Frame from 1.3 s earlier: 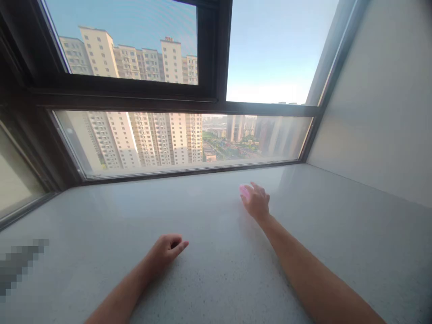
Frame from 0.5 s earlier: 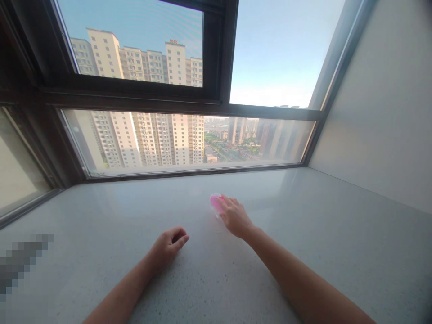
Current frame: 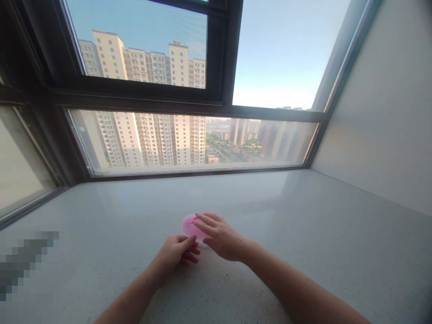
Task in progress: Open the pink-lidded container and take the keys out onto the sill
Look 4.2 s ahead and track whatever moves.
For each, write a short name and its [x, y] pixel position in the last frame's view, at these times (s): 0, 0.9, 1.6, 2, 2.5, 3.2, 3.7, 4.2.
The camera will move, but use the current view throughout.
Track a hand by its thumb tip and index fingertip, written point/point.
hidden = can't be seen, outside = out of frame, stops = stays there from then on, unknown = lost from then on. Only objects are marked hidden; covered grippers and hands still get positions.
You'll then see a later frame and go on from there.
left hand: [197, 234]/[198, 248] [198, 233]/[199, 243] [198, 232]/[197, 241] [197, 232]/[196, 241] [191, 236]/[185, 242] [193, 236]/[189, 219] [194, 238]/[184, 213] [195, 238]/[181, 209]
right hand: [206, 242]/[194, 223] [182, 211]/[192, 215] [183, 210]/[194, 217] [184, 210]/[193, 217] [180, 214]/[189, 217] [197, 247]/[189, 220] [205, 225]/[200, 211] [205, 206]/[211, 216]

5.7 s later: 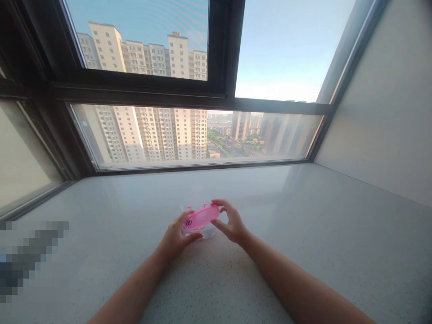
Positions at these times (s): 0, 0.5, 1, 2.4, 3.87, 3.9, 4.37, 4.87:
clear plastic container with pink handle: [201, 229] [196, 229] [197, 227] [197, 213] [151, 209] [151, 209] [152, 209] [172, 192]
pink oval lid: [202, 218] [200, 217] [203, 217] [153, 239] stops
bunch of keys: hidden [194, 230] [196, 231] [197, 216] [153, 214] stops
left hand: [200, 234]/[196, 212] [203, 237]/[200, 213] [205, 237]/[202, 213] [197, 224]/[185, 201] [157, 215]/[157, 213] [158, 216]/[157, 214] [159, 217]/[156, 217] [153, 210]/[153, 198]
right hand: [213, 221]/[214, 203] [205, 226]/[202, 203] [204, 228]/[209, 201] [211, 215]/[207, 201] [167, 215]/[167, 193] [167, 215]/[167, 193] [168, 215]/[164, 193] [183, 199]/[189, 189]

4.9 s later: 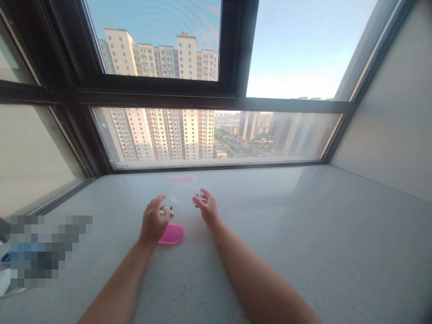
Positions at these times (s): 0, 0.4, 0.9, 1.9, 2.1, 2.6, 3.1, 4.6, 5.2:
clear plastic container with pink handle: [184, 191] [186, 199] [208, 191] [184, 188] stops
left hand: [167, 208]/[167, 196] [171, 213]/[168, 191] [167, 210]/[169, 193] [161, 209]/[160, 199] [158, 210]/[158, 200] [172, 212]/[175, 209] [184, 229]/[194, 218] [184, 222]/[182, 232] [205, 240]/[196, 250]
right hand: [194, 198]/[200, 189] [199, 200]/[200, 188] [218, 190]/[219, 188] [217, 195]/[227, 178] [217, 197]/[219, 184] [219, 195]/[220, 183] [234, 184]/[233, 177] [217, 218]/[221, 220] [216, 215]/[228, 225]

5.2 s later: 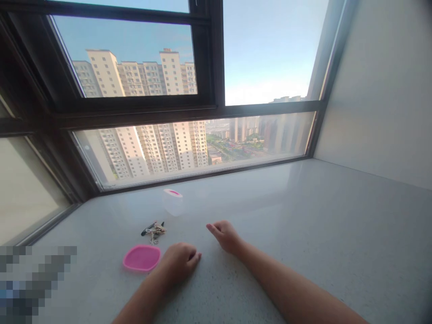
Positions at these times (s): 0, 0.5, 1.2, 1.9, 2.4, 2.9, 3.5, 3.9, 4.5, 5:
right hand: [207, 226]/[220, 234] [209, 228]/[221, 236] [208, 231]/[221, 237] [207, 232]/[221, 239] [207, 235]/[221, 240] [207, 238]/[221, 242] [207, 242]/[220, 246] [207, 244]/[218, 248] stops

